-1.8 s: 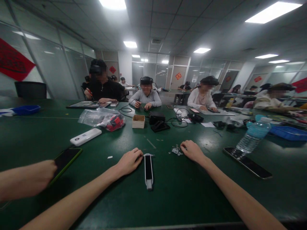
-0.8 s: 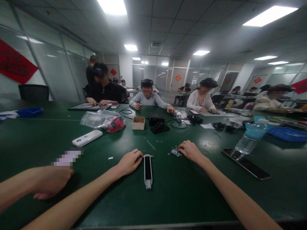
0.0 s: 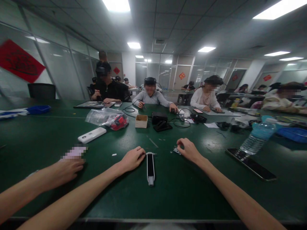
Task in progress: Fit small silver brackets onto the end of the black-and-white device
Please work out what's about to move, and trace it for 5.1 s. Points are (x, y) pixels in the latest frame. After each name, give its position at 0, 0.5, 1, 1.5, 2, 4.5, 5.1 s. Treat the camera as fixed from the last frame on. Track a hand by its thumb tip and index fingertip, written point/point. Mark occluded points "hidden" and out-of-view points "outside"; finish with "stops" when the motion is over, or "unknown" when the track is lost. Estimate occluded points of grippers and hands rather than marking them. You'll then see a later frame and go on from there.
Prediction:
right hand: (178, 146)/(177, 146) (157, 153)/(155, 153) (157, 155)/(154, 154) (156, 155)/(153, 155) (154, 156)/(153, 154) (181, 146)/(181, 147) (181, 146)/(180, 146)

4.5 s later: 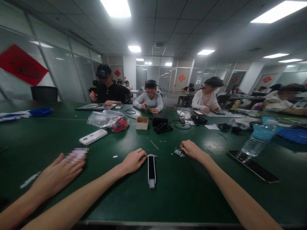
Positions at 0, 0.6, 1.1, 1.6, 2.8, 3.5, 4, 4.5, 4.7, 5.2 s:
left hand: (147, 157)/(147, 157) (146, 157)/(147, 159) (148, 157)/(149, 158) (127, 158)/(126, 160) (153, 165)/(153, 162) (150, 164)/(152, 161) (144, 159)/(146, 158) stops
right hand: (182, 148)/(182, 149) (182, 147)/(181, 148) (182, 147)/(181, 148) (181, 147)/(181, 149) (153, 162)/(153, 166) (153, 161)/(152, 163) (160, 155)/(158, 153) (161, 156)/(158, 155) (160, 157)/(158, 156) (159, 158)/(158, 157)

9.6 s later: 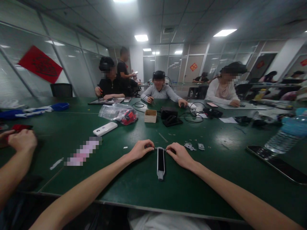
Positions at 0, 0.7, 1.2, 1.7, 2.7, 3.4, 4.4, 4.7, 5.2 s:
black-and-white device: (161, 162) (161, 163) (160, 162) (162, 163) (171, 164) (170, 165) (173, 165) (170, 164) (164, 163)
left hand: (154, 149)/(154, 148) (154, 149)/(155, 148) (154, 149)/(154, 148) (153, 151)/(153, 150) (156, 155)/(158, 159) (157, 155)/(157, 155) (162, 149)/(162, 148) (162, 148)/(160, 146) (158, 146)/(157, 144)

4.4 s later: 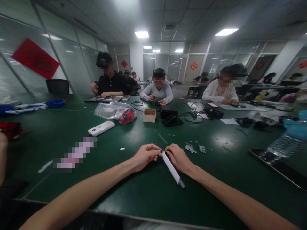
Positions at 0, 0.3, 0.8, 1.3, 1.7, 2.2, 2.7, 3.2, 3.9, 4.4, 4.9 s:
black-and-white device: (172, 169) (170, 167) (163, 166) (164, 169) (166, 170) (168, 171) (173, 172) (173, 171) (163, 168) (161, 168) (161, 168)
left hand: (162, 152)/(161, 151) (161, 150)/(160, 149) (157, 148)/(156, 146) (156, 151)/(155, 150) (155, 156)/(155, 156) (155, 158)/(156, 160) (155, 166)/(158, 171) (154, 164)/(159, 169) (153, 155)/(154, 154) (153, 155)/(155, 154) (154, 155)/(155, 152)

